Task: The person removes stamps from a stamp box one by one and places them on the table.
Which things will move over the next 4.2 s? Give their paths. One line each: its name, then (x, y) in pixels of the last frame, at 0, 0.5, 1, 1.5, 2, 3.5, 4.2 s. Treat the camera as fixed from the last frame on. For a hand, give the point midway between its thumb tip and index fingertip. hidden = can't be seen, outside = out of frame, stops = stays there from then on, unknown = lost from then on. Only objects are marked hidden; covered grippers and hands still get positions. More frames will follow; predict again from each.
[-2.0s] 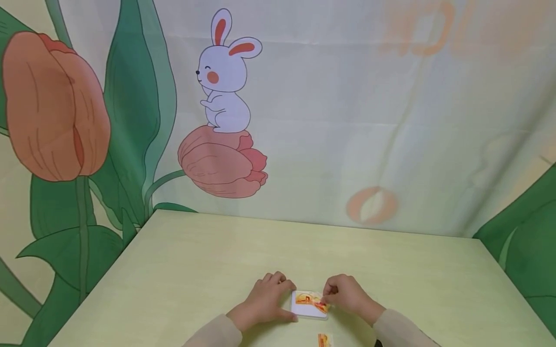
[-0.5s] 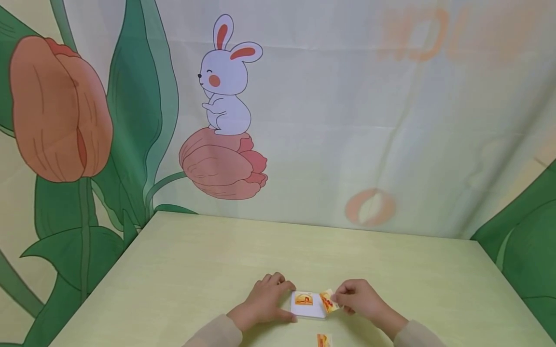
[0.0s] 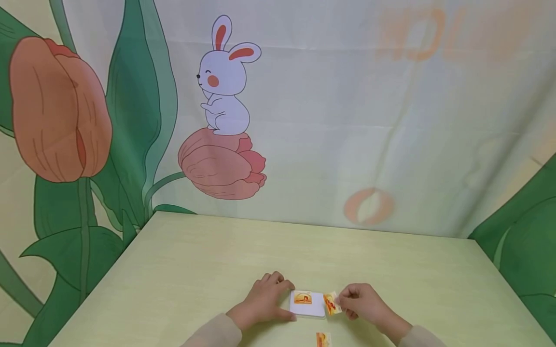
orange and yellow postage stamp: (332, 304) (335, 312) (341, 322) (344, 334) (345, 339) (342, 343) (341, 343)
right hand: (324, 288) (326, 296) (332, 304) (334, 315) (337, 320) stops

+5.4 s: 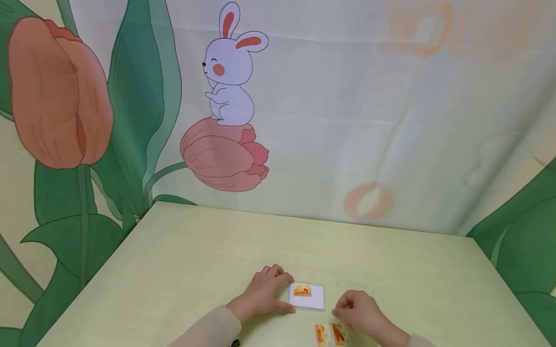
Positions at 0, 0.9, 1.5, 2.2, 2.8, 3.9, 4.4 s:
right hand: (322, 296) (312, 287) (304, 277) (299, 276) stops

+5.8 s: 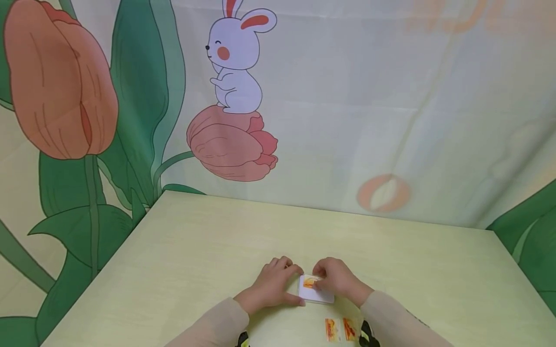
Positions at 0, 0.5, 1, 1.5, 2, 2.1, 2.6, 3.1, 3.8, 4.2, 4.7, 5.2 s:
orange and yellow postage stamp: (311, 282) (312, 281) (313, 280) (315, 281) (317, 282) (317, 281) (320, 278) (325, 274) (333, 273) (348, 274) (361, 286) (365, 304)
right hand: (305, 269) (305, 268) (305, 268) (307, 267) (309, 265) (310, 265) (312, 261) (318, 259) (325, 257) (338, 259) (352, 270) (355, 286)

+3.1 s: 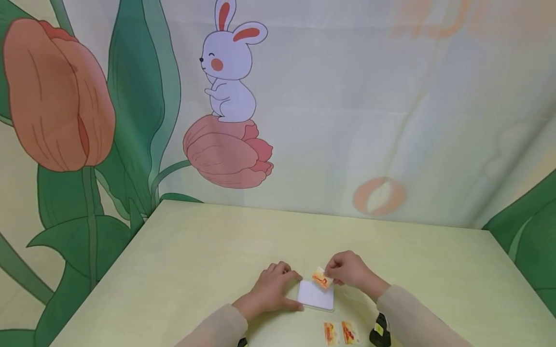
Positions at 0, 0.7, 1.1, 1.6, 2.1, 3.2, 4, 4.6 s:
orange and yellow postage stamp: (322, 279) (330, 276) (345, 278) (358, 289) (363, 307) (371, 329) stops
right hand: (315, 263) (322, 261) (335, 263) (349, 273) (352, 289) (358, 308) (361, 307) (358, 303)

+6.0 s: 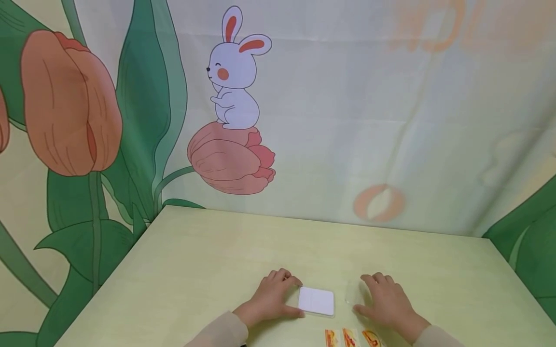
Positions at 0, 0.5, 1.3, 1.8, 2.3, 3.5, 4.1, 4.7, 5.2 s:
clear plastic box lid: (361, 295) (362, 294) (360, 292) (360, 291) (360, 290) (343, 289) (323, 294) (315, 296) (315, 296)
right hand: (343, 280) (344, 283) (343, 283) (343, 284) (343, 279) (326, 275) (309, 278) (301, 283) (301, 285)

